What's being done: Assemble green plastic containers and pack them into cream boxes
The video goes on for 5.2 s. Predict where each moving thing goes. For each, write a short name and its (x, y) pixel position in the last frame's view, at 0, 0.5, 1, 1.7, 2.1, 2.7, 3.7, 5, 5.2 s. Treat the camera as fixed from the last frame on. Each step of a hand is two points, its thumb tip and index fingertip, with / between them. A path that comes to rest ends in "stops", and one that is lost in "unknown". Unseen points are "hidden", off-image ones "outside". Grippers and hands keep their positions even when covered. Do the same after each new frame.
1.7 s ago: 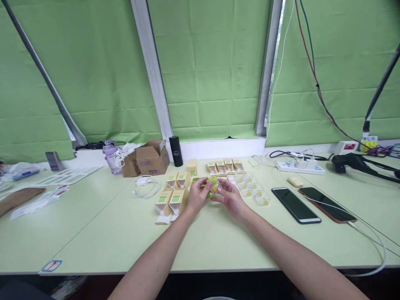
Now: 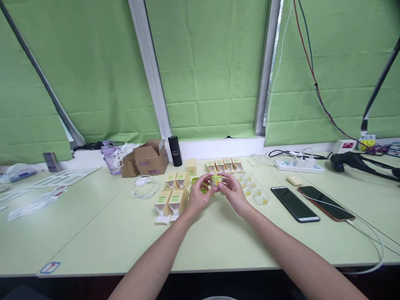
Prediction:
green plastic lid: (216, 178) (219, 177) (218, 178) (215, 180) (214, 182) (218, 190) (221, 199) stops
clear plastic container with yellow insert: (216, 183) (220, 181) (219, 182) (216, 183) (218, 183) (219, 195) (221, 204) stops
left hand: (217, 187)/(213, 175) (215, 187)/(212, 174) (213, 186)/(212, 177) (216, 188)/(212, 174) (217, 191)/(213, 175) (221, 199)/(219, 188) (223, 209)/(221, 199) (214, 177)/(212, 173) (215, 176)/(212, 172)
right hand: (217, 184)/(219, 176) (224, 180)/(223, 176) (224, 180)/(222, 177) (215, 188)/(223, 173) (217, 189)/(222, 173) (232, 184)/(233, 171) (232, 179)/(233, 172) (229, 184)/(226, 182) (229, 184)/(225, 181)

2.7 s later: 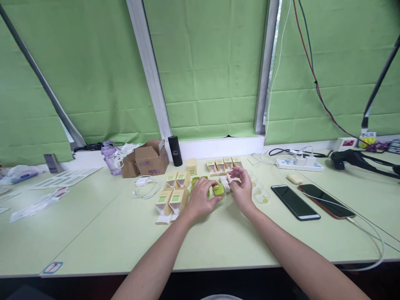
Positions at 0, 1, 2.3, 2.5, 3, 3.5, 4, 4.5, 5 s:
green plastic lid: (218, 189) (221, 198) stops
clear plastic container with yellow insert: (219, 194) (221, 203) stops
cream box with green label: (211, 166) (211, 166) (211, 165) (211, 165) (209, 157) (223, 165) (223, 173) (212, 184) (209, 182)
left hand: (221, 198)/(219, 187) (223, 208)/(221, 198) (215, 177)/(213, 172) (216, 175)/(212, 172) (204, 168)/(205, 163) (203, 192)/(213, 174) (212, 183)/(211, 167) (203, 186)/(207, 178) (213, 194)/(206, 181)
right hand: (232, 183)/(233, 170) (232, 178)/(233, 171) (229, 183)/(226, 181) (229, 183)/(226, 180) (228, 179)/(226, 175) (218, 169)/(220, 168) (222, 181)/(224, 169) (227, 185)/(221, 170) (227, 184)/(221, 175)

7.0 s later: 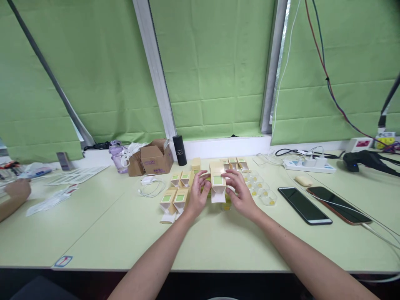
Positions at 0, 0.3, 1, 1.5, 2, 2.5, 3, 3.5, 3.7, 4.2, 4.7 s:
left hand: (210, 182)/(208, 173) (216, 189)/(212, 174) (216, 187)/(215, 177) (216, 187)/(215, 178) (217, 187)/(215, 179) (217, 188)/(216, 177) (225, 200)/(218, 172) (219, 192)/(216, 175) (218, 190)/(214, 175) (217, 188)/(212, 176) (216, 187)/(212, 177)

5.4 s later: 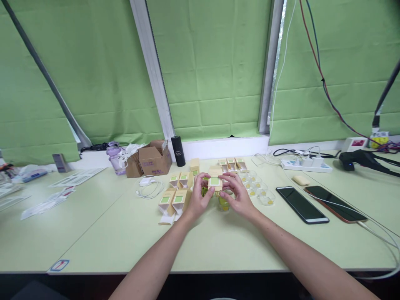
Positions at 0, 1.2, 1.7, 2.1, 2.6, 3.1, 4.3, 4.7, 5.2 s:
cream box with green label: (215, 180) (216, 179) (216, 179) (216, 179) (216, 179) (216, 179) (217, 169) (210, 170) (207, 173)
left hand: (215, 187)/(210, 178) (217, 188)/(211, 178) (216, 188)/(211, 178) (216, 188)/(211, 178) (216, 188)/(210, 179) (215, 188)/(211, 180) (215, 187)/(212, 174) (212, 183)/(207, 173) (210, 182)/(202, 174)

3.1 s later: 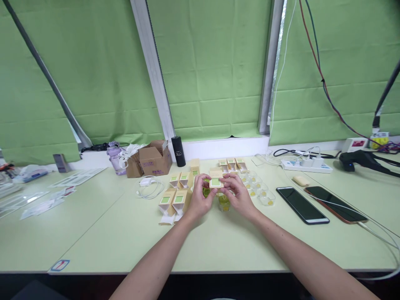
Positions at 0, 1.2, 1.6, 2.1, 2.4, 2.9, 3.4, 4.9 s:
cream box with green label: (216, 179) (217, 169) (210, 170) (207, 173) (207, 177) (212, 194) (216, 203) (215, 201)
left hand: (216, 188)/(211, 180) (216, 188)/(213, 174) (212, 183)/(207, 173) (210, 182)/(202, 175) (207, 184)/(202, 174) (210, 205)/(206, 192) (213, 209)/(211, 190) (204, 197)/(210, 182)
right hand: (222, 188)/(219, 181) (221, 190)/(217, 178) (220, 198)/(217, 176) (221, 199)/(215, 181) (223, 200)/(221, 195) (231, 204)/(230, 198) (230, 201)/(229, 195) (223, 204)/(219, 192)

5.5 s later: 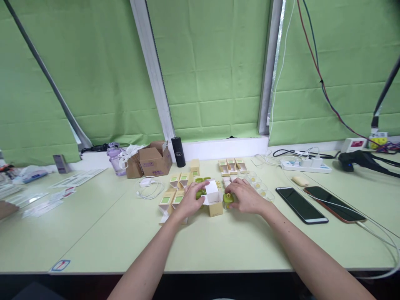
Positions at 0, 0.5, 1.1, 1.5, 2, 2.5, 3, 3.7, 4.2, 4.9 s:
green plastic lid: (228, 197) (229, 192) (227, 178) (219, 184) (219, 186) (217, 192) (217, 197) (216, 201) stops
clear plastic container with yellow insert: (228, 204) (228, 198) (223, 180) (214, 187) (216, 189) (216, 197) (215, 201) hidden hidden hidden
right hand: (231, 206)/(227, 196) (230, 199)/(228, 192) (228, 185)/(226, 174) (220, 191)/(215, 179) (221, 192)/(215, 183) (220, 199)/(218, 191) (220, 201)/(218, 197) (218, 197)/(217, 200) (218, 198)/(215, 202) (228, 190)/(224, 182)

